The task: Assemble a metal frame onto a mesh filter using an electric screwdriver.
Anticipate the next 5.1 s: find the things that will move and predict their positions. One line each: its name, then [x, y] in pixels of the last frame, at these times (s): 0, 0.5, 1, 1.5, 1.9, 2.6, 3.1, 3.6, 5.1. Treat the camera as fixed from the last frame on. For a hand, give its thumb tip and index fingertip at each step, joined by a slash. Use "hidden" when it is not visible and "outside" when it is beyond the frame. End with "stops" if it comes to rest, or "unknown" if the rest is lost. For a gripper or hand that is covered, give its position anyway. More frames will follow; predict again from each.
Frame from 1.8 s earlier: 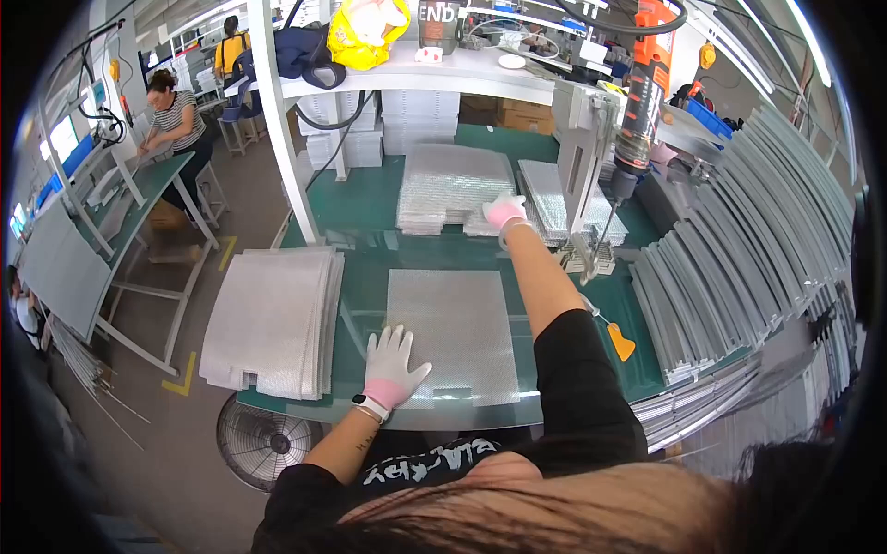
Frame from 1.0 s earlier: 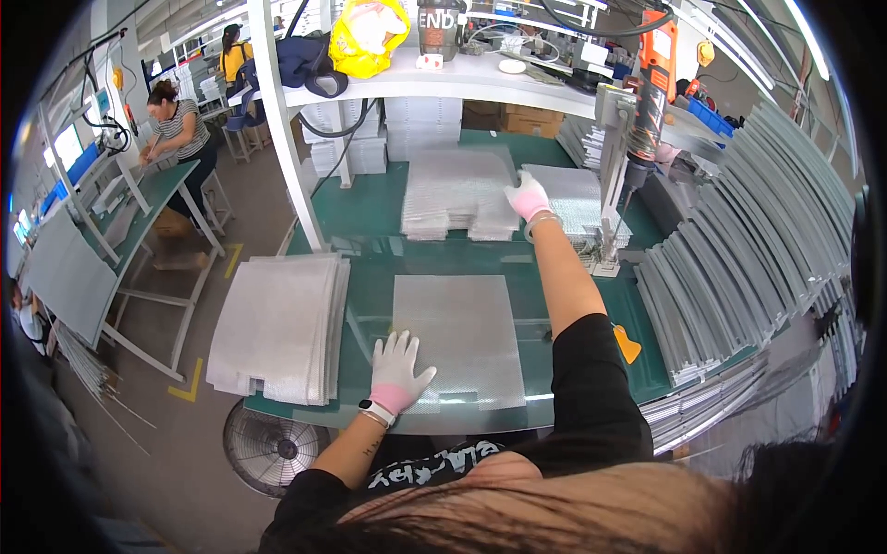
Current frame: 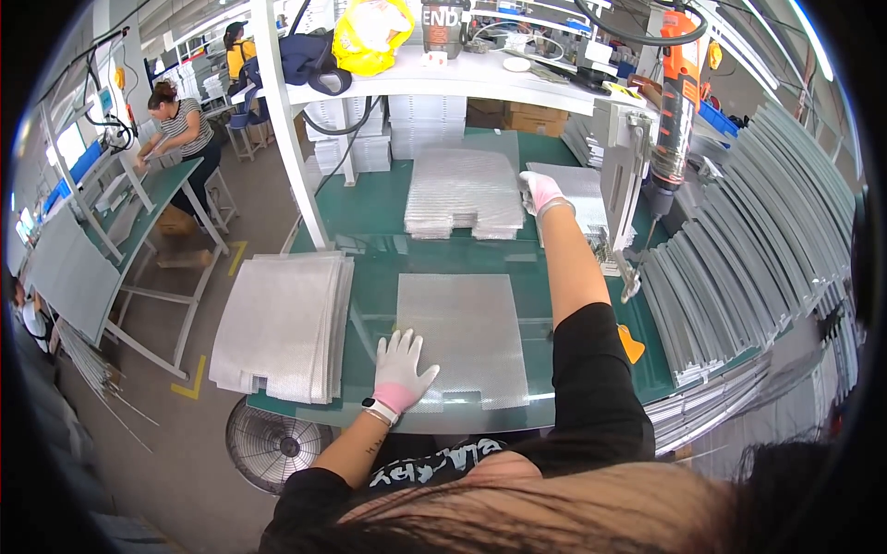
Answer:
notched silver mesh sheet: [464, 173] [463, 158] [456, 287] [460, 332] [468, 344] [473, 341] [454, 329] [457, 336] [464, 338]
notched silver mesh sheet: hidden hidden hidden hidden [444, 339] [294, 311] [296, 320] stops
right hand: [517, 174]/[517, 182] [514, 166]/[529, 141] [533, 331]/[545, 299] [516, 369]/[534, 342] [531, 357]/[531, 335] [532, 369]/[531, 341] [519, 380]/[518, 357] [514, 381]/[517, 360] [564, 204]/[585, 203]

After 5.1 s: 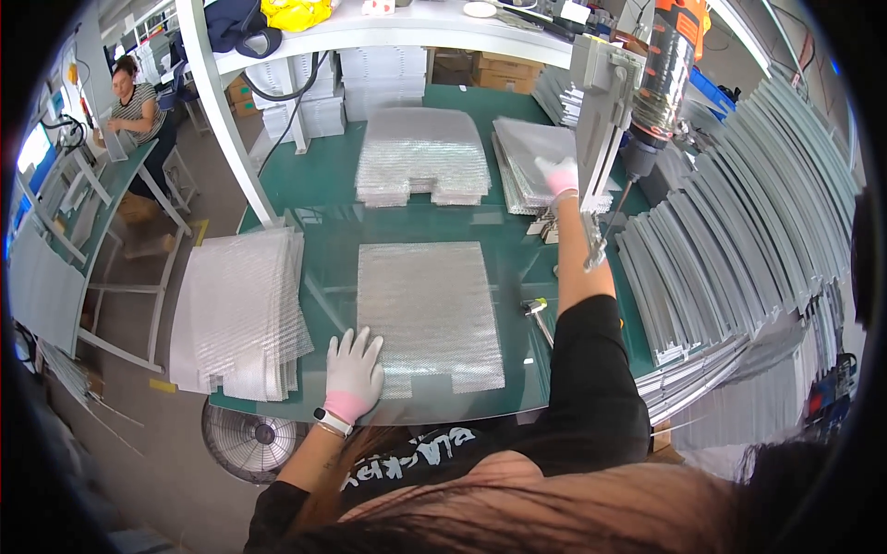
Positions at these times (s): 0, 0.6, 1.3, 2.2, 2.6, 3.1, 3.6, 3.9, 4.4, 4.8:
shiny mesh filter sheet: [541, 157] [456, 199] [431, 305] [427, 313] [427, 313] [427, 313] [435, 353] [428, 348] stops
grey-green plastic latch: hidden hidden hidden hidden [588, 226] [613, 255] [488, 449] [443, 432] stops
left hand: [379, 367]/[379, 337] [393, 355]/[379, 316] [396, 352]/[365, 313] [389, 351]/[369, 312] [392, 352]/[381, 319] [393, 348]/[383, 314] [404, 444]/[393, 420] [407, 426]/[419, 426] [426, 427]/[433, 431] [425, 428]/[432, 431]
right hand: [541, 165]/[564, 164] [499, 315]/[545, 261] [494, 360]/[518, 318] [526, 287]/[528, 284] [581, 238]/[588, 223] [609, 259]/[608, 249] [489, 451]/[495, 419] [455, 432]/[439, 427] [461, 420]/[449, 423] [468, 417]/[457, 425]

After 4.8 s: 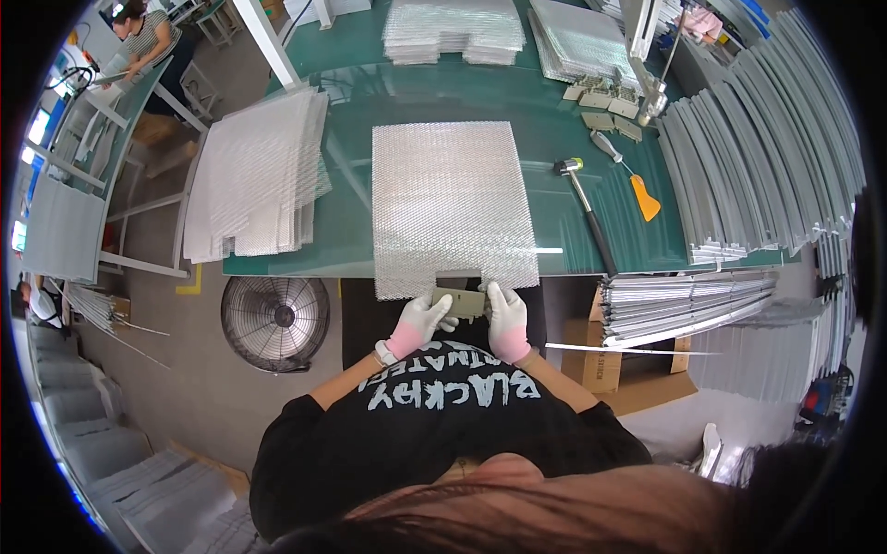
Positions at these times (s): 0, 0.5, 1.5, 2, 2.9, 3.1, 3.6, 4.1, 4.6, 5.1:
grey-green plastic latch: [459, 303] [453, 302] [465, 296] [462, 298] [463, 298] [473, 295] [482, 294] [477, 282] [482, 293] [472, 295]
left hand: [447, 294]/[454, 301] [437, 298]/[450, 296] [433, 282]/[450, 289] [455, 290]/[462, 301] [469, 281]/[477, 279] [487, 243]/[500, 204] unknown
right hand: [492, 284]/[480, 293] [495, 282]/[487, 290] [472, 294]/[466, 300] [500, 281]/[489, 289] [469, 299]/[456, 304] [481, 289]/[465, 297] [491, 288]/[472, 293] [484, 283]/[467, 288] [486, 290]/[471, 299] [476, 295]/[460, 301]

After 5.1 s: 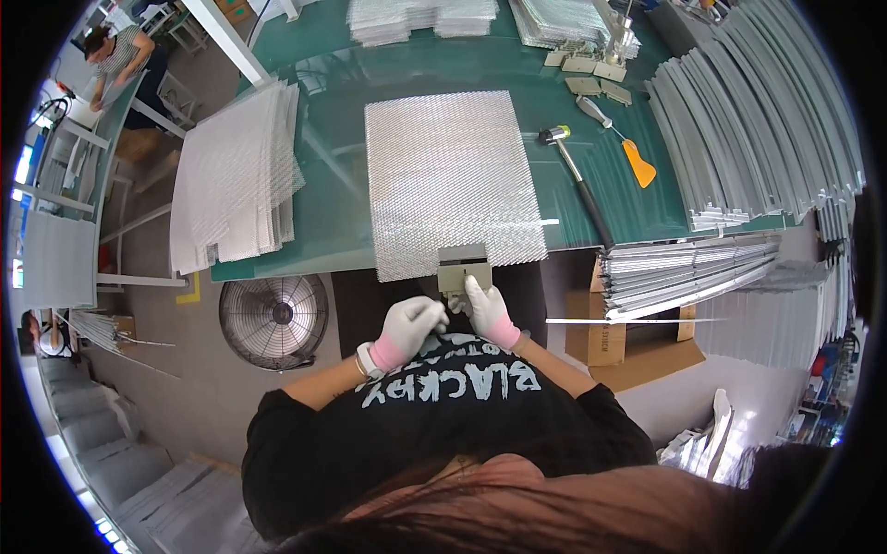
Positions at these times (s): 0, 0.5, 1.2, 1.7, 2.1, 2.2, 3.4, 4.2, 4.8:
shiny mesh filter sheet: [452, 181] [450, 180] [452, 180] [461, 181] [461, 211] [459, 212] [461, 211] [473, 155] [470, 154]
grey-green plastic latch: [464, 277] [459, 283] [457, 273] [484, 268] [509, 281] [510, 283] [506, 281] [483, 246] [466, 220]
bendable metal frame strip: [635, 321] [635, 321] [635, 321] [635, 321] [635, 321] [635, 321] [635, 321] [638, 322] [585, 316]
left hand: [439, 304]/[443, 303] [446, 274]/[458, 279] [440, 272]/[459, 270] [484, 236]/[502, 194] [499, 263]/[510, 226] [497, 266]/[509, 229] [488, 259]/[503, 228] [480, 234]/[501, 213] [520, 335]/[532, 302]
right hand: [468, 277]/[452, 284] [491, 258]/[479, 264] [491, 263]/[484, 262] [496, 263]/[475, 269] [520, 268]/[507, 267] [518, 270]/[507, 267] [499, 269]/[497, 261] [544, 299]/[552, 302] [535, 317]/[531, 312]

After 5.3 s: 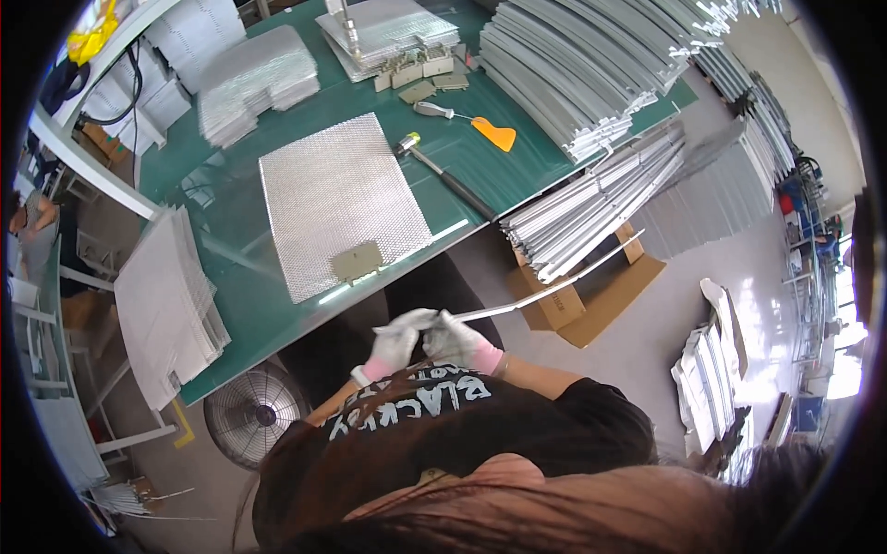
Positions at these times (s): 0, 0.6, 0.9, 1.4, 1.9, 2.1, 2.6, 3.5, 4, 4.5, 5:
shiny mesh filter sheet: [341, 204] [341, 204] [341, 204] [341, 204] [341, 204] [328, 226] [289, 193] [287, 203] [293, 206] [292, 167] [184, 163]
grey-green plastic latch: [356, 260] [356, 260] [356, 260] [356, 260] [356, 260] [341, 292] [302, 246] [311, 249] [319, 249] [338, 251] [285, 319]
bendable metal frame strip: [485, 313] [453, 355] [410, 412] [458, 328] [453, 312] [446, 322] [442, 332] [461, 309] [454, 323] [450, 342] [387, 393]
left hand: [417, 328]/[425, 309] [167, 351]/[178, 345] [260, 303]/[269, 310] [296, 227]/[268, 218] [332, 257]/[323, 244] [392, 295]/[407, 292] [355, 210]/[360, 209] [365, 204]/[377, 200] [260, 283]/[255, 265] [260, 291]/[230, 263] [202, 377]/[192, 347]
right hand: [449, 309]/[436, 319] [691, 241]/[685, 246] [534, 107]/[528, 129] [398, 179]/[413, 175] [395, 195]/[405, 188] [396, 244]/[399, 238] [404, 255]/[395, 225] [379, 208]/[372, 192] [378, 201]/[380, 201] [419, 203]/[412, 198] [393, 218]/[368, 186]

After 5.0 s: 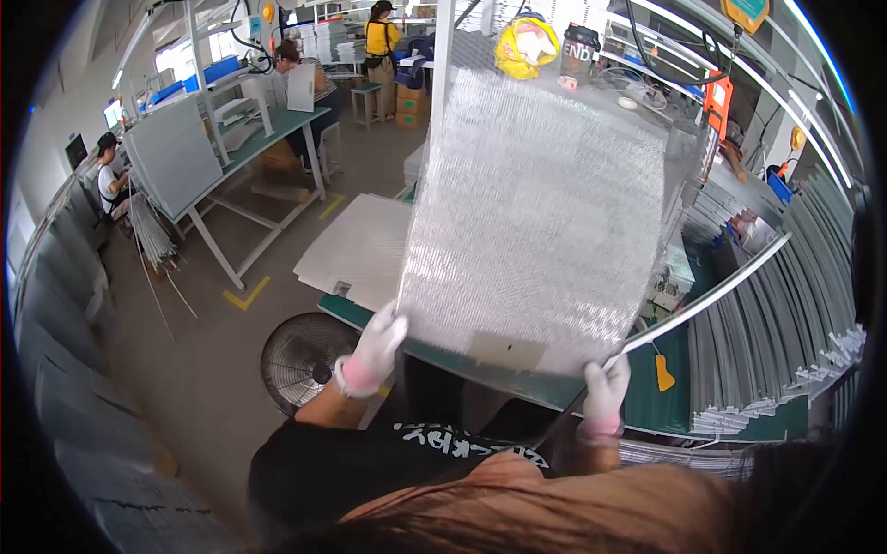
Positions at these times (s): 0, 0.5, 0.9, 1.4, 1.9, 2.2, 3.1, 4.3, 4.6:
shiny mesh filter sheet: [534, 222] [604, 168] [592, 173] [562, 258] [534, 313] [535, 312] [506, 408] [553, 298] [549, 305]
grey-green plastic latch: [507, 350] [560, 277] [551, 280] [530, 333] [511, 363] [513, 358] [510, 362] hidden hidden
bendable metal frame strip: [561, 420] [559, 380] [565, 376] [567, 379] [574, 375] [566, 373] [567, 369] [638, 305] [648, 320]
left hand: [409, 316]/[420, 297] [490, 250]/[483, 246] [484, 263]/[483, 250] [469, 277]/[474, 251] [460, 314]/[463, 299] [459, 308]/[465, 282] [441, 361]/[460, 356] [475, 277]/[473, 266] [473, 311]/[473, 302]
right hand: [595, 362]/[599, 335] [634, 296]/[636, 313] [619, 302]/[623, 311] [623, 313]/[626, 308] [594, 346]/[595, 335] [602, 350]/[602, 336] [594, 464]/[592, 457] [637, 314]/[630, 312] [637, 327]/[627, 327]

